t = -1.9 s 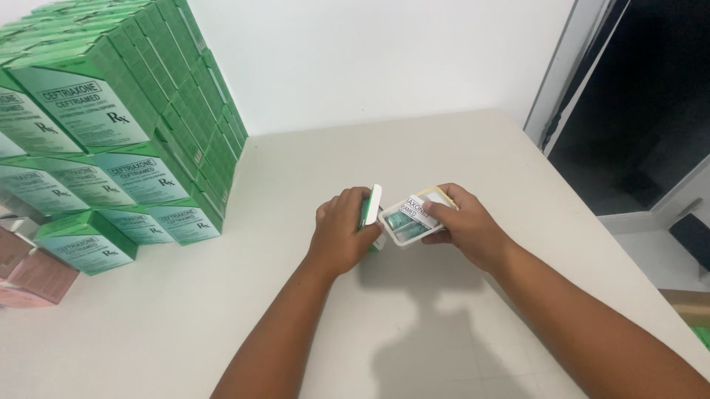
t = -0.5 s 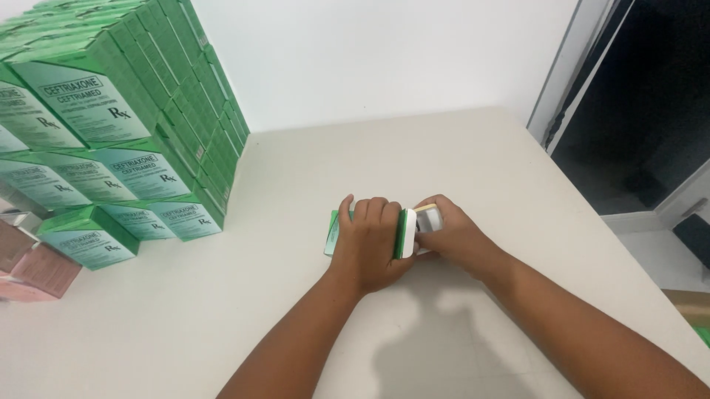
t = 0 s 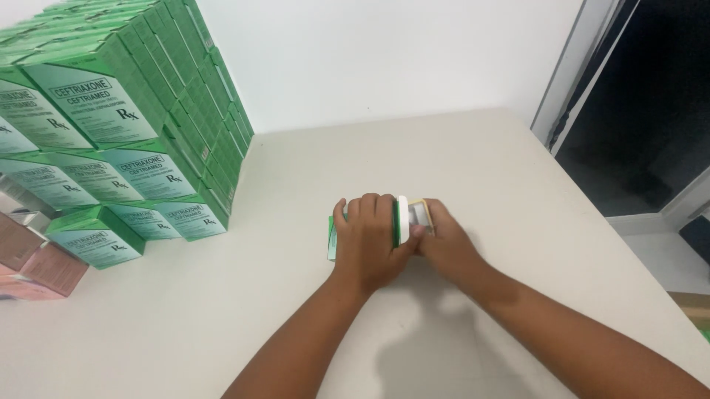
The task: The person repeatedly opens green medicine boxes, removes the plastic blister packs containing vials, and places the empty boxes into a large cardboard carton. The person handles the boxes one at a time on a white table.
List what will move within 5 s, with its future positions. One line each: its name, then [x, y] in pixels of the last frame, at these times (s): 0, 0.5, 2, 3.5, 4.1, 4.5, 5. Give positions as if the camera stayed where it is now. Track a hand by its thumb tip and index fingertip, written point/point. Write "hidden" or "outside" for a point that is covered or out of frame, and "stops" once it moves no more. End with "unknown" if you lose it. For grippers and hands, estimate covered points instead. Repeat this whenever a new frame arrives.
green medicine box: [368, 228] [392, 239] [419, 247] outside hidden hidden hidden
plastic blister pack with vials and leaflet: [417, 216] [392, 216] hidden hidden hidden hidden hidden
left hand: [420, 227]/[392, 205] [369, 181]/[387, 190] [413, 250]/[431, 198] outside outside [239, 232]/[221, 210] [104, 173]/[56, 164]
right hand: [408, 223]/[407, 212] [424, 193]/[407, 199] [427, 216]/[425, 206] outside [695, 384]/[696, 357] [307, 284]/[315, 262] [158, 180]/[184, 148]

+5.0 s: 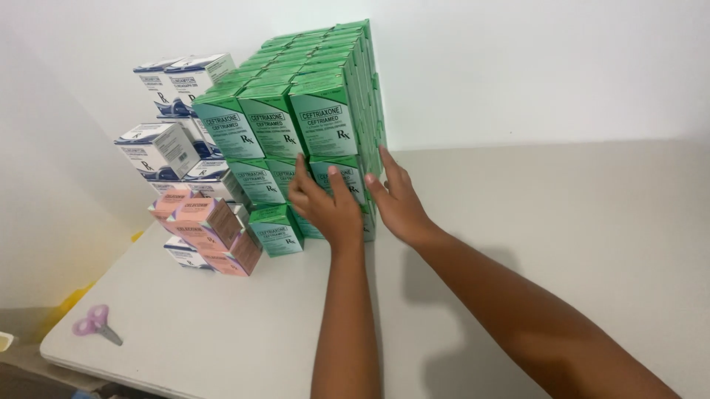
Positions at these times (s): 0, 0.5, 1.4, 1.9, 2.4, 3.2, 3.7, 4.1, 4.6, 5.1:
green medicine box: [325, 120] [337, 111] [516, 92] [538, 87] [581, 197] [565, 218] [611, 211] [612, 220] stops
green medicine box: [342, 180] [351, 172] [505, 174] [515, 167] [527, 162] [468, 204] [507, 212] [513, 215] stops
green medicine box: [364, 225] [376, 218] [503, 227] [516, 230] [516, 230] [511, 212] [551, 212] [557, 221] stops
left hand: [333, 168]/[299, 158] [346, 166]/[321, 151] [503, 162]/[470, 138] [548, 180]/[483, 139] [556, 175]/[481, 137] [484, 219]/[445, 177] [510, 230]/[484, 198] [456, 180]/[446, 162] [375, 148]/[342, 125] [363, 152]/[335, 134]
right hand: [368, 177]/[382, 151] [371, 157]/[369, 136] [569, 158]/[539, 137] [549, 123]/[534, 115] [565, 223]/[564, 205] [552, 248]/[555, 217] [602, 231]/[600, 197] [609, 198]/[628, 174] [407, 176]/[410, 136] [366, 142]/[377, 117]

